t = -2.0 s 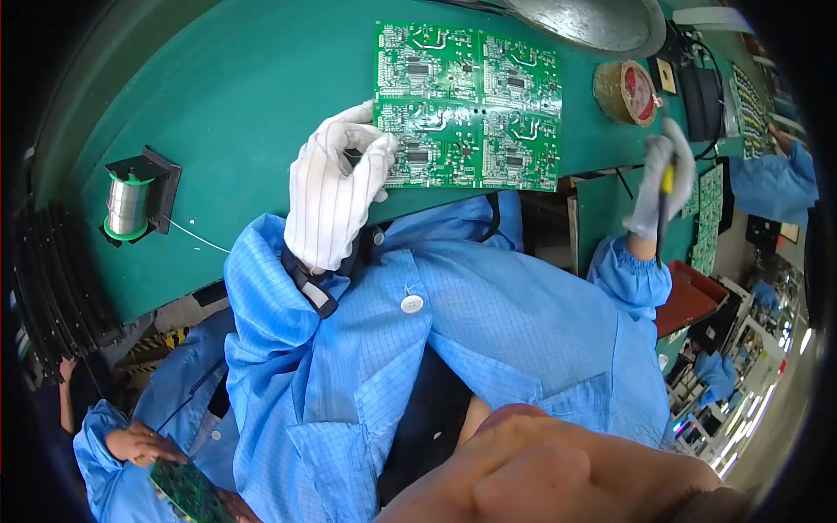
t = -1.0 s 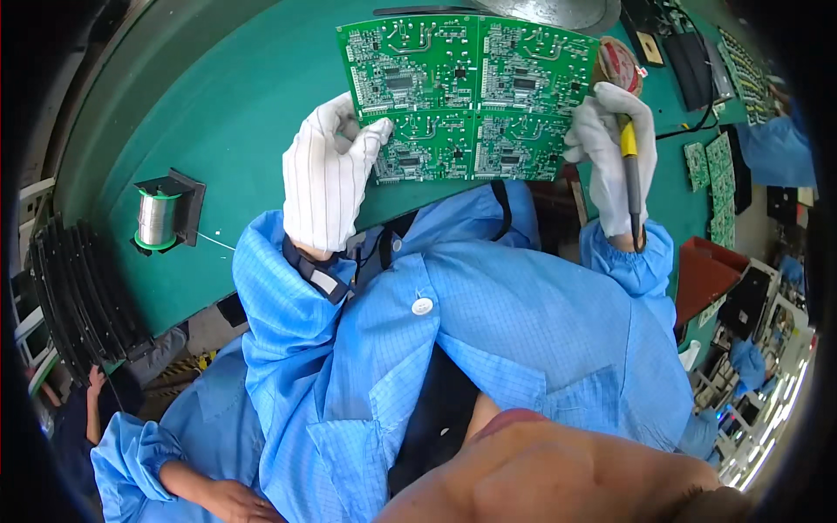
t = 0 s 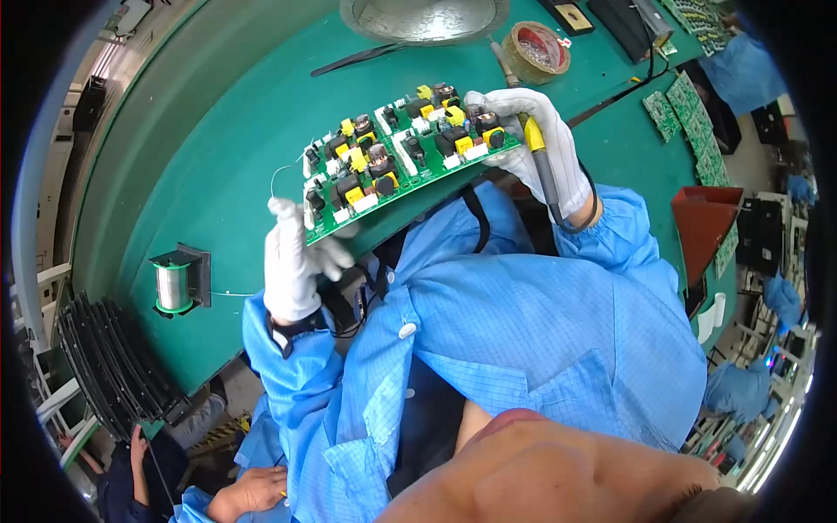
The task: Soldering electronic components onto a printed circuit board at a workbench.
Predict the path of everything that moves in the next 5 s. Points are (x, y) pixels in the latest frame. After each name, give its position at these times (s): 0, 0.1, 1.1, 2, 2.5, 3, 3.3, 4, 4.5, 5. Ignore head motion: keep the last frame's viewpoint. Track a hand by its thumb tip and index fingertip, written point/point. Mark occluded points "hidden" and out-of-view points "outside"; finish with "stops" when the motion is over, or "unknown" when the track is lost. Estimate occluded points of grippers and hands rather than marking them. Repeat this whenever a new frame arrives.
green four-board circuit panel: (399, 157) (403, 161) (412, 138) (396, 147) (397, 152) (393, 151) (393, 149) (412, 151) (389, 158) (374, 154)
yellow-handled soldering iron: (532, 133) (535, 144) (537, 141) (542, 144) (538, 135) (546, 134) (546, 131) (560, 114) (645, 12) (589, 1)
thin silver solder wire: (273, 183) (274, 202) (286, 244) (293, 227) (290, 223) (292, 213) (291, 215) (292, 247) (293, 213) (240, 306)
left hand: (278, 197)/(331, 211) (290, 184)/(343, 186) (364, 207)/(363, 193) (350, 213)/(350, 211) (340, 210)/(351, 211) (332, 208)/(339, 184) (323, 206)/(341, 182) (349, 215)/(356, 195) (333, 215)/(340, 197) (311, 206)/(327, 181)
right hand: (481, 155)/(496, 102) (484, 163)/(496, 114) (496, 130)/(511, 107) (494, 137)/(513, 105) (499, 130)/(510, 96) (506, 128)/(512, 89) (509, 130)/(514, 91) (531, 97)/(522, 76) outside outside

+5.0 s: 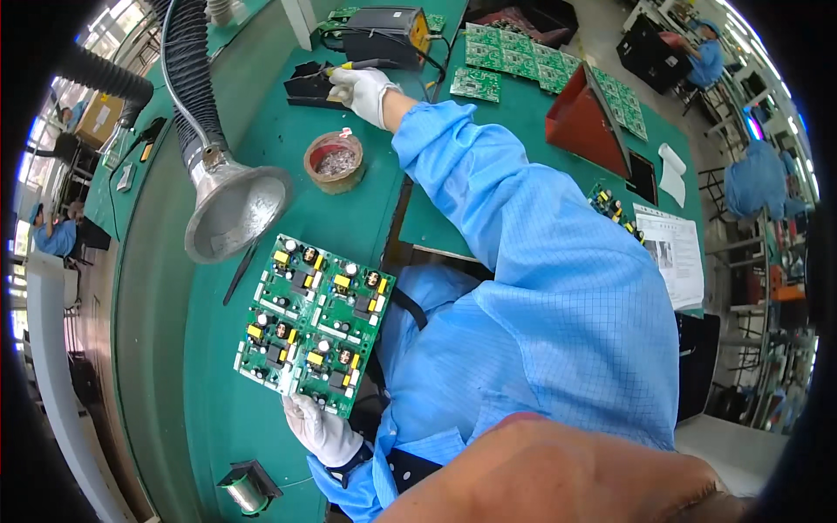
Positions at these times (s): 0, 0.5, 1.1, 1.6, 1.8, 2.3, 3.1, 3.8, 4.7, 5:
green four-board circuit panel: (311, 323) (319, 326) (277, 345) (281, 298) (347, 240) (658, 53) (663, 131) (662, 138) stops
green four-board circuit panel: (615, 216) (615, 216) (615, 216) (615, 216) (615, 216) (615, 216) (615, 216) (615, 216) (596, 252) (594, 244)
thin silver solder wire: (296, 482) (299, 486) hidden hidden hidden hidden (292, 396) stops
left hand: (292, 395)/(292, 370) (291, 395)/(296, 370) (236, 418)/(273, 393) (281, 370)/(270, 348) (284, 376)/(273, 356) (320, 362)/(314, 344) (355, 348)/(351, 334) (375, 341)/(371, 326) (381, 353)/(377, 334) (379, 355)/(376, 336)
right hand: (332, 71)/(331, 74) (374, 212)/(326, 192) (325, 316)/(295, 292) (306, 294)/(294, 231) (359, 214)/(339, 146) (676, 52)/(669, 44) (667, 152)/(672, 159) (690, 102)/(682, 109) (555, 209)/(565, 180) (576, 294)/(551, 234)

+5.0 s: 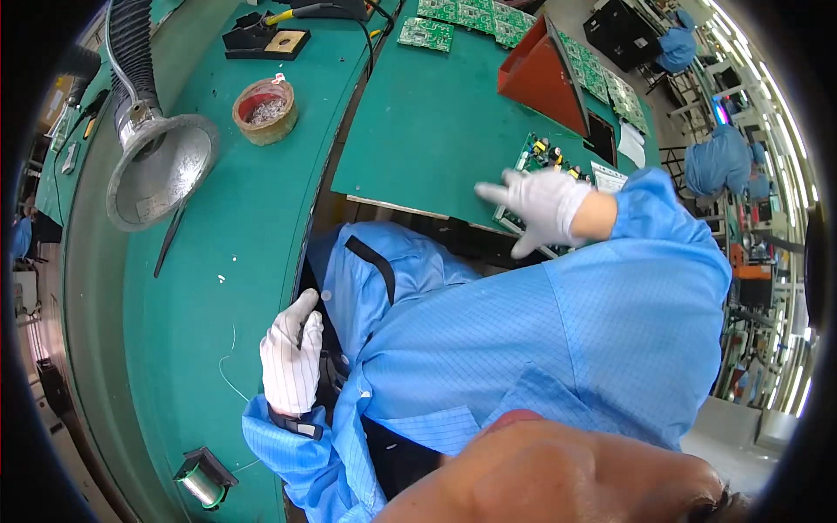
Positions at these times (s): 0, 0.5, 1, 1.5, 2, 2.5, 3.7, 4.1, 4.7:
green four-board circuit panel: (547, 190) (519, 202) (414, 151) (418, 146) (412, 59) (290, 229) (244, 277) (244, 286) (244, 286)
yellow-handled soldering iron: (279, 17) (279, 17) (279, 17) (279, 17) (279, 17) (279, 17) (279, 17) (310, 4) (325, 101)
thin silver solder wire: (221, 363) (221, 363) (221, 363) (221, 363) (221, 363) (228, 479) (224, 468) (207, 461) (186, 340)
left hand: (312, 318)/(308, 297) (314, 318)/(311, 297) (303, 319)/(304, 297) (301, 317)/(302, 295) (237, 337)/(205, 329) (212, 376)/(227, 359) (219, 358)/(241, 343) (187, 371)/(202, 351) (181, 350)/(191, 342)
right hand: (527, 249)/(499, 187) (463, 185)/(455, 150) (389, 127)/(382, 83) (407, 204)/(396, 170) (417, 2)/outside (224, 209)/(233, 185) (326, 46)/(318, 49) outside/(309, 1) (327, 103)/(313, 79)

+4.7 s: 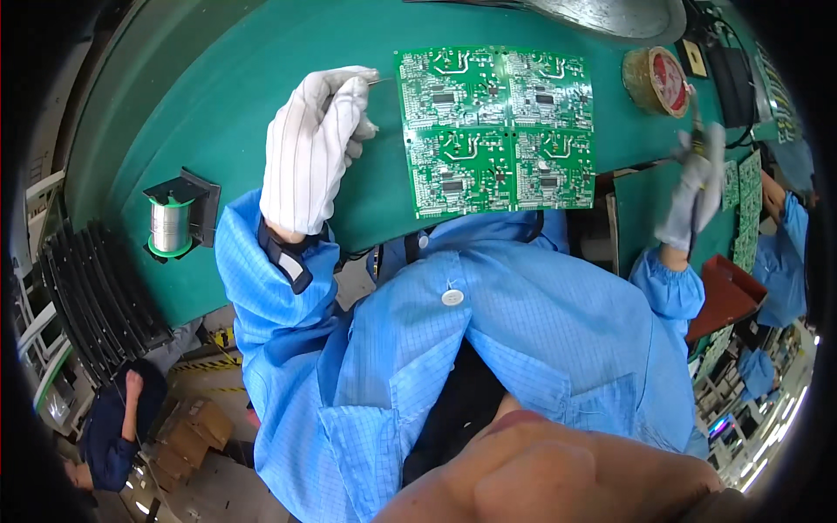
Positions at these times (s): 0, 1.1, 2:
yellow-handled soldering iron: (697, 150) (610, 156) (642, 150)
thin silver solder wire: (379, 81) (217, 225) (232, 222)
left hand: (364, 82)/(368, 84) (397, 122)/(389, 120) (399, 103)/(390, 108)
right hand: (699, 156)/(706, 126) (555, 131)/(536, 118) (607, 112)/(579, 96)

